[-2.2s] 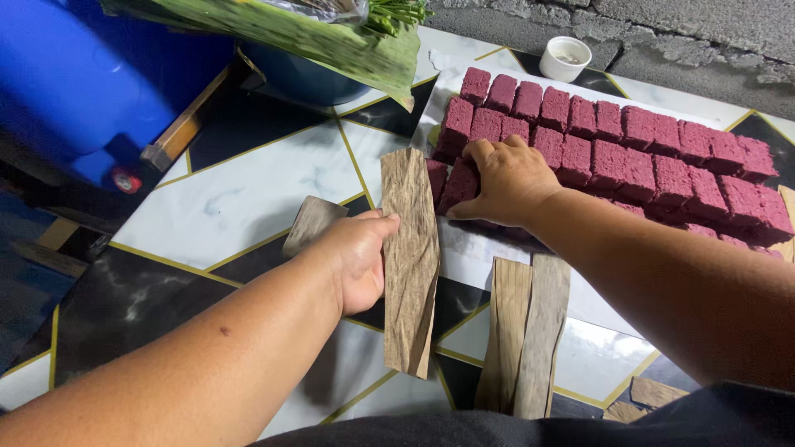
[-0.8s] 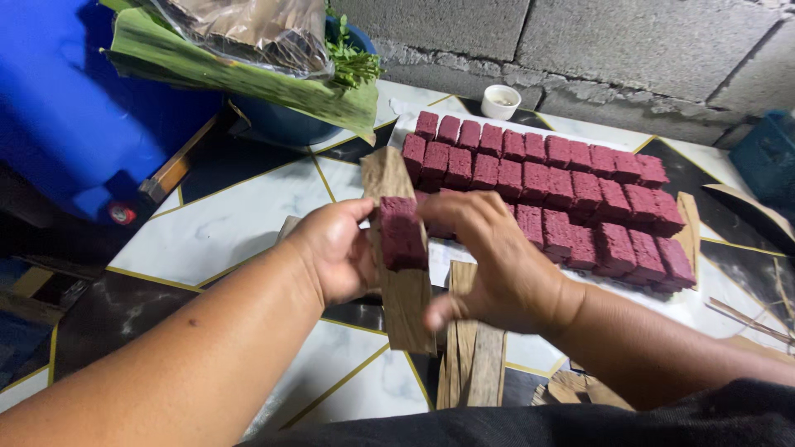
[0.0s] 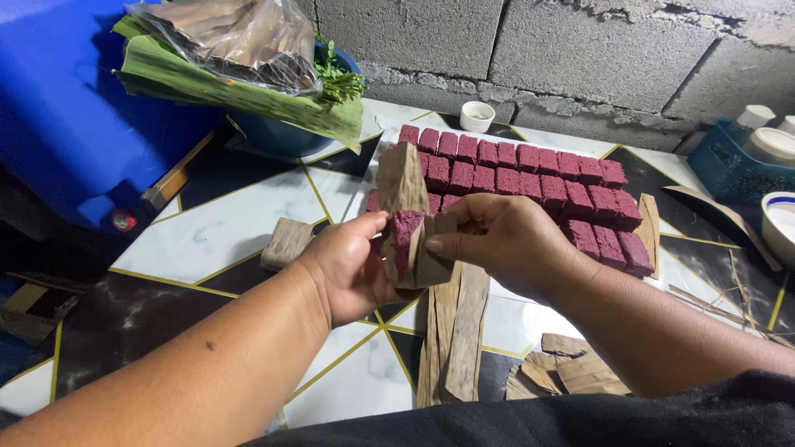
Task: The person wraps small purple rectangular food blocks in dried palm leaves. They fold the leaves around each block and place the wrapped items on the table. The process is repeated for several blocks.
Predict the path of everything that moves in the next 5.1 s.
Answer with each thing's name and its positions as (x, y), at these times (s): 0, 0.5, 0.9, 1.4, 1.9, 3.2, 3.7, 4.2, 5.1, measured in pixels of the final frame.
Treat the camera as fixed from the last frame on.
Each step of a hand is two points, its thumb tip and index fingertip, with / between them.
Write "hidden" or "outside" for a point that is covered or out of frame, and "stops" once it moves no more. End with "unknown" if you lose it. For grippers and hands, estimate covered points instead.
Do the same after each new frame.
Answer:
dried leaf strip: (416, 242) (437, 233) (465, 243) (442, 280) (395, 290) (358, 270) (359, 260) stops
purple food block: (406, 236) (434, 205) (456, 227) hidden hidden hidden hidden hidden hidden
dried leaf strip: (467, 333) (467, 333) (467, 333) (467, 333) (467, 333) (467, 333) (467, 333) (474, 335) (505, 272)
left hand: (387, 216)/(423, 227) (448, 230)/(434, 208) (463, 244)/(465, 224) (443, 248)/(445, 239) (386, 265)/(408, 268) (336, 269)/(336, 268) (377, 272)/(383, 268) (421, 303)/(422, 294) (466, 247)/(465, 248)
right hand: (432, 245)/(432, 235) (453, 224)/(456, 222) (476, 185)/(462, 179) (444, 255)/(429, 237) (406, 332)/(389, 272) (342, 240)/(346, 235) (436, 254)/(440, 254) (469, 339)/(505, 290) (493, 275)/(498, 243)

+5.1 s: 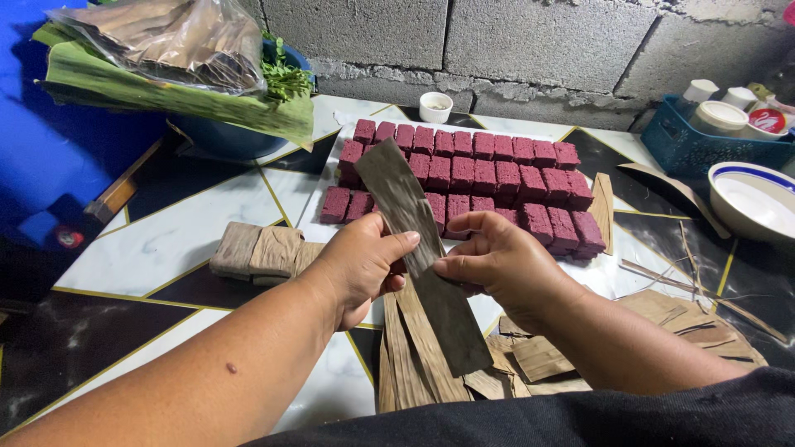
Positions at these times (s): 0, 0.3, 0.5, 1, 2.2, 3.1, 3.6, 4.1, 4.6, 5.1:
dried leaf strip: (422, 255) (420, 248) (422, 252) (440, 293) (304, 246) (313, 241) (315, 246) (319, 247) (332, 260) (337, 252)
purple food block: (382, 204) (382, 204) (382, 204) (382, 204) (382, 204) (383, 208) (382, 209) (380, 197) (340, 234) (332, 213)
left hand: (415, 236)/(415, 237) (420, 231)/(420, 232) (414, 232)/(411, 230) (408, 276)/(417, 239) (339, 257)/(344, 248) (336, 253)/(349, 243) (330, 252)/(344, 241) (307, 213)/(348, 231) (312, 197)/(365, 214) (289, 174)/(362, 196)
right hand: (441, 261)/(448, 229) (443, 257)/(451, 231) (445, 255)/(448, 237) (443, 240)/(434, 239) (395, 225)/(394, 178) (391, 230)/(389, 182) (388, 242)/(386, 184) (380, 232)/(387, 181) (362, 276)/(339, 200) (384, 341)/(338, 253)

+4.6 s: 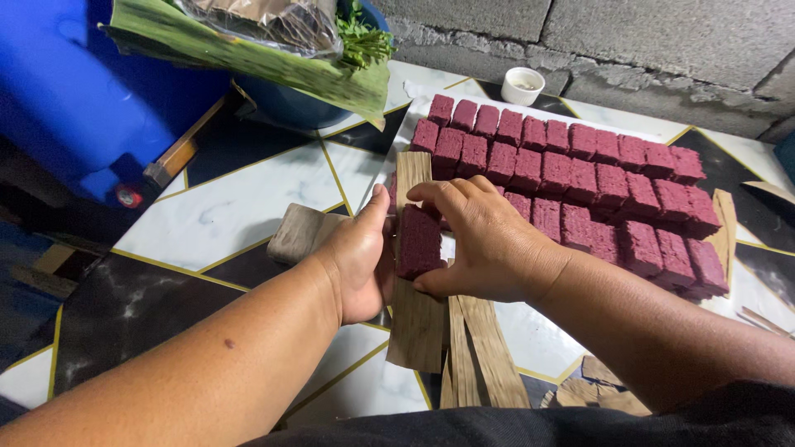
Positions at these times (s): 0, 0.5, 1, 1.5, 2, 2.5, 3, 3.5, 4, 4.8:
dried leaf strip: (416, 283) (431, 283) (468, 268) (492, 260) (521, 281) (437, 298) (400, 287) (372, 290) (377, 256) (378, 236)
purple food block: (419, 242) (419, 220) (442, 216) (470, 190) (496, 249) hidden hidden hidden hidden hidden
left hand: (381, 184)/(438, 211) (360, 157)/(441, 192) (399, 156)/(460, 195) (468, 214)/(468, 195) (488, 264)/(494, 239) (418, 224)/(441, 234) (399, 224)/(423, 235) (383, 260)/(405, 268) (363, 279)/(361, 228) (375, 295)/(388, 243)
right hand: (430, 287)/(414, 194) (455, 375)/(417, 267) (462, 237)/(465, 220) (477, 207)/(506, 155) (510, 169)/(503, 151) (446, 302)/(438, 284) (422, 305)/(415, 284) (399, 320)/(393, 269) (400, 232)/(395, 235) (457, 268)/(447, 264)

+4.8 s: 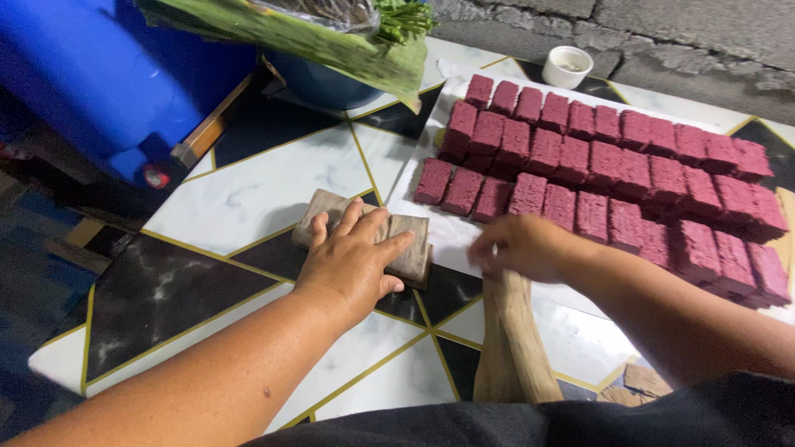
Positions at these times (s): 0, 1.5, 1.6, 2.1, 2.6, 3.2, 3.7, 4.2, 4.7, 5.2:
dried leaf strip: (528, 341) (433, 306) (432, 298) (441, 300) (446, 294) (452, 282) (453, 278) (469, 295) (467, 276) (467, 195)
purple food block: (527, 196) hidden hidden (525, 196) (526, 197) (524, 199) (519, 190) (475, 240) (463, 225) (465, 247)
left hand: (397, 288)/(413, 235) (442, 266)/(454, 253) (443, 265)/(457, 251) (446, 267)/(453, 262) (450, 259)/(460, 253) (449, 246)/(463, 242) (441, 217)/(470, 238) (426, 177)/(485, 214) (396, 153)/(471, 192) (416, 155)/(489, 204)
right hand: (483, 263)/(473, 258) (481, 243)/(487, 181) (474, 236)/(488, 183) (510, 232)/(525, 166) (510, 238)/(550, 175) (512, 237)/(546, 179) (503, 232)/(534, 202) (470, 296)/(488, 198) (499, 386)/(487, 207) (503, 303)/(505, 282)

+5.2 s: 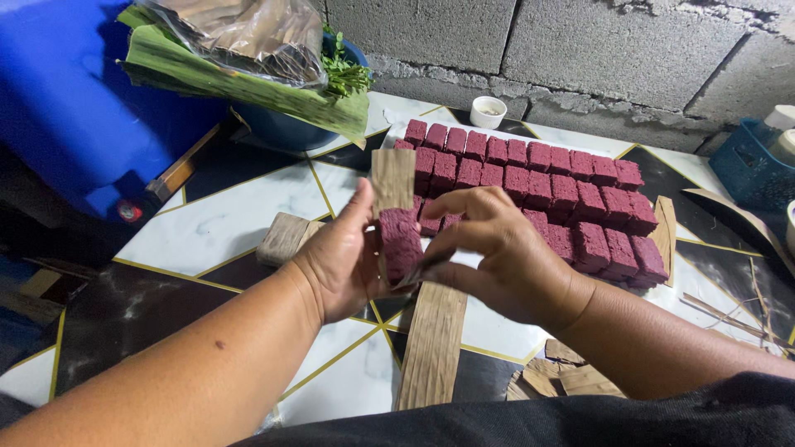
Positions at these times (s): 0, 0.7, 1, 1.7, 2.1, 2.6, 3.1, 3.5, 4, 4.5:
dried leaf strip: (394, 199) (433, 245) (415, 305) (388, 282) (373, 282) (282, 293) (274, 290) (262, 291) stops
purple food block: (400, 242) (422, 233) hidden hidden hidden hidden hidden hidden hidden hidden
dried leaf strip: (434, 341) (434, 341) (434, 341) (434, 341) (434, 341) (434, 341) (434, 341) (434, 341) (439, 342) (418, 310)
left hand: (359, 175)/(423, 212) (433, 262)/(434, 242) (423, 291)/(435, 286) (383, 252)/(395, 281) (381, 302)/(377, 273) (288, 294)/(278, 293) (280, 287)/(263, 292) (364, 296)/(350, 286) (426, 349)/(402, 312) (407, 309)/(411, 307)
right hand: (433, 284)/(431, 265) (445, 226)/(445, 181) (437, 252)/(433, 243) (403, 305)/(396, 265) (401, 275)/(395, 256) (381, 274)/(382, 250) (413, 274)/(415, 254) (450, 277)/(452, 257) (504, 297)/(505, 275) (517, 271)/(521, 226)

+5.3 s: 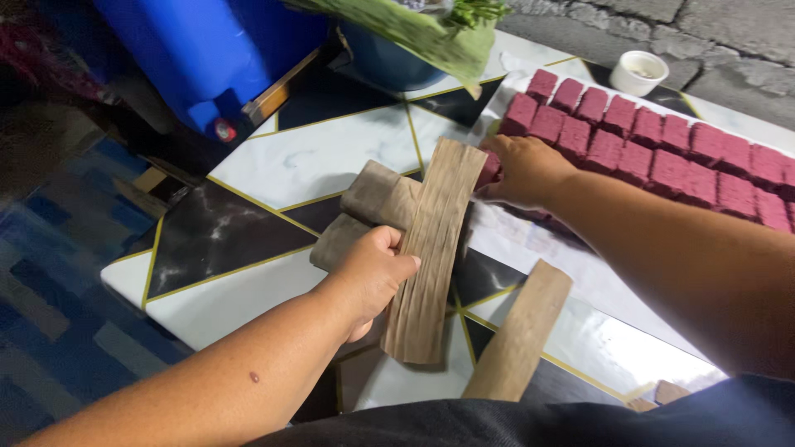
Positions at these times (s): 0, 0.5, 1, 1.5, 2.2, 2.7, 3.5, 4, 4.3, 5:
dried leaf strip: (432, 251) (423, 229) (419, 228) (427, 238) (495, 291) (517, 261) (565, 227) (536, 286) (523, 289) (431, 280)
purple food block: (488, 170) (478, 167) (476, 173) (462, 164) (487, 220) (500, 194) (541, 189) hidden hidden hidden
left hand: (419, 261)/(421, 251) (414, 249)/(417, 236) (414, 241)/(422, 214) (406, 229)/(429, 215) (435, 152)/(497, 194) (435, 124)/(499, 158) (526, 222)/(527, 185) (517, 247)/(518, 226) (502, 240)/(515, 231) (418, 271)/(417, 262)
right hand: (477, 199)/(486, 147) (470, 200)/(480, 138) (472, 204)/(477, 143) (453, 204)/(459, 114) (476, 280)/(477, 153) (531, 354)/(493, 266) (543, 219)/(595, 141) (548, 231)/(534, 201) (519, 272)/(505, 240) (453, 257)/(449, 238)

